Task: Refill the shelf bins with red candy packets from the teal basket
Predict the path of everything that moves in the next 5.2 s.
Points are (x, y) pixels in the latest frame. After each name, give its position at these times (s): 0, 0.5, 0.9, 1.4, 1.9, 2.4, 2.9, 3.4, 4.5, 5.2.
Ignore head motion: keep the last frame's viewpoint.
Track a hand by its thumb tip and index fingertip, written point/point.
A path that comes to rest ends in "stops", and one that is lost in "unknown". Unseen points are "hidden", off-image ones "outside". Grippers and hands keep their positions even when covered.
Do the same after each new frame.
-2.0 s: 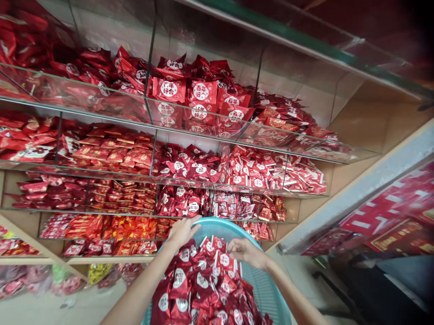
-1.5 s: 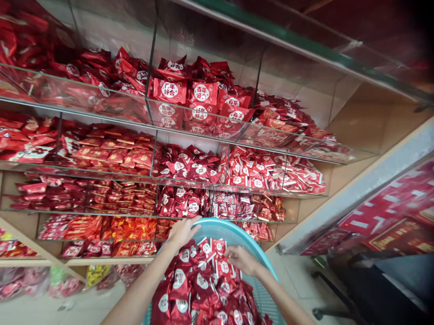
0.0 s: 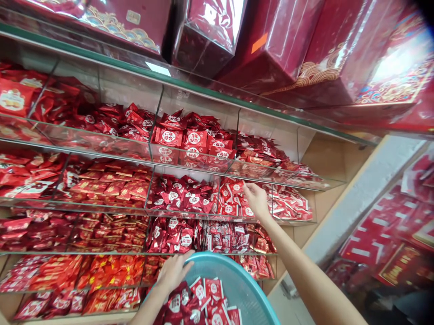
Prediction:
teal plastic basket: (213, 298) (213, 297) (213, 297) (213, 296) (213, 297) (213, 297) (213, 298) (213, 300) (214, 311) outside
red candy packet with white edges: hidden hidden hidden hidden hidden hidden hidden (234, 198) (230, 197) (235, 293)
right hand: (244, 186)/(241, 187) (244, 202)/(242, 199) (244, 206)/(239, 192) (240, 207)/(235, 190) (236, 203)/(234, 191) (236, 205)/(231, 194) (238, 204)/(229, 195) (236, 203)/(232, 198) (227, 206)/(226, 197) (230, 298)/(230, 280)

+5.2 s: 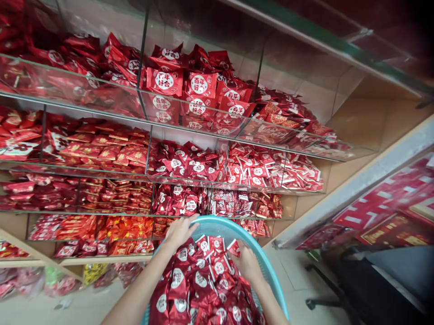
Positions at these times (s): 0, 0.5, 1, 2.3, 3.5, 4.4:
teal plastic basket: (214, 278) (214, 279) (215, 278) (217, 266) (216, 258) (216, 257)
red candy packet with white edges: (235, 248) (237, 246) (230, 251) (236, 260) stops
right hand: (230, 252)/(231, 239) (234, 249)/(237, 241) (230, 254)/(232, 242) (227, 224)/(222, 208) (231, 178)/(233, 169) (243, 179)/(238, 170)

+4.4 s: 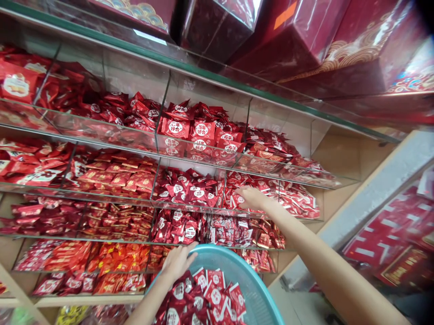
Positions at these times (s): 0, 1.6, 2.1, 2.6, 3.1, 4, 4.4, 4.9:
teal plastic basket: (216, 293) (217, 295) (218, 303) (217, 314) (216, 315) (216, 313) (216, 314) (215, 295)
right hand: (242, 205)/(237, 195) (233, 209)/(241, 197) (246, 203)/(246, 199) (231, 290)/(225, 265) (226, 288)/(218, 259) (226, 283)/(222, 267) (227, 280)/(223, 266) (209, 274)/(198, 258)

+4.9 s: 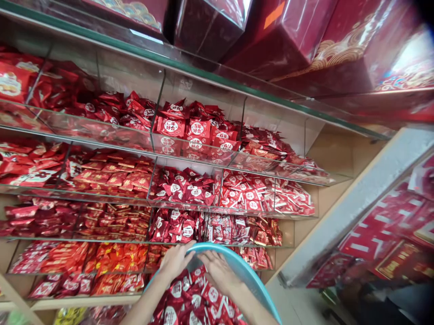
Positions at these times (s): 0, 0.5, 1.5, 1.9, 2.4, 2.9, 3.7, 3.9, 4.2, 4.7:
teal plastic basket: (213, 292) (212, 283) (212, 285) (213, 290) (213, 305) (212, 306) (214, 306) (214, 299) (215, 293) (213, 283)
red candy packet with white edges: hidden hidden (241, 185) (241, 198) (216, 269) (218, 278) hidden hidden hidden hidden
right hand: (207, 272)/(195, 256) (234, 189)/(233, 177) (243, 182)/(240, 183) (243, 190)/(238, 190) (217, 260)/(217, 265) (218, 263)/(216, 267) (211, 294)/(204, 280) (209, 286)/(206, 275) (232, 212)/(228, 206) (235, 187)/(234, 177)

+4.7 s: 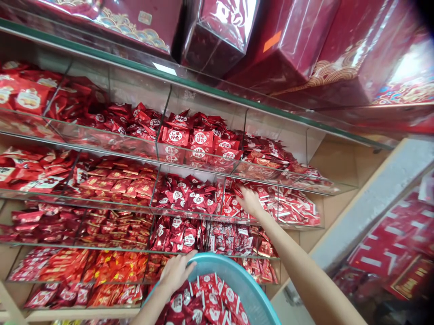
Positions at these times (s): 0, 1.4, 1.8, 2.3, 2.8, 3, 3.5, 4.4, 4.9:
teal plastic basket: (215, 297) (214, 322) (216, 324) outside (216, 314) (216, 313) (214, 301) (213, 299) (216, 302)
red candy packet with white edges: (237, 191) (218, 283) (219, 292) (227, 285) stops
right hand: (237, 195)/(236, 185) (225, 279)/(222, 278) (222, 289)/(223, 291) (233, 281)/(230, 284) (240, 251)/(237, 251) (240, 216)/(238, 211) (226, 206)/(227, 191) (232, 190)/(229, 190) (228, 190)/(227, 193)

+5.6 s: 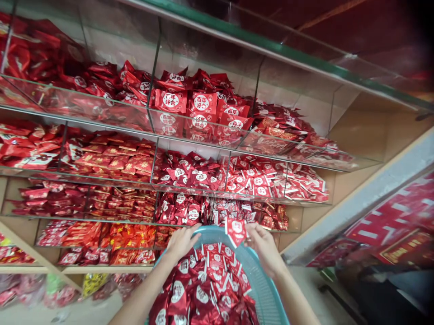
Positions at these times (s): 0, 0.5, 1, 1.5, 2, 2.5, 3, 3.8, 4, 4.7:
teal plastic basket: (218, 283) (218, 282) (219, 284) (219, 284) (219, 281) (220, 278) (218, 268) (215, 260) stops
red candy packet with white edges: (236, 230) (216, 249) (216, 259) (216, 259) hidden hidden hidden hidden hidden hidden
red candy packet with white edges: hidden hidden (233, 257) (235, 290) (235, 291) (235, 291) (235, 291) hidden hidden hidden
right hand: (247, 227)/(246, 230) (217, 236)/(219, 245) (239, 254)/(239, 254) (239, 274)/(241, 271) (211, 241)/(217, 251) (224, 243)/(228, 254) (234, 174)/(238, 168) (235, 164)/(236, 161) (231, 170)/(233, 164) (239, 182)/(238, 176)

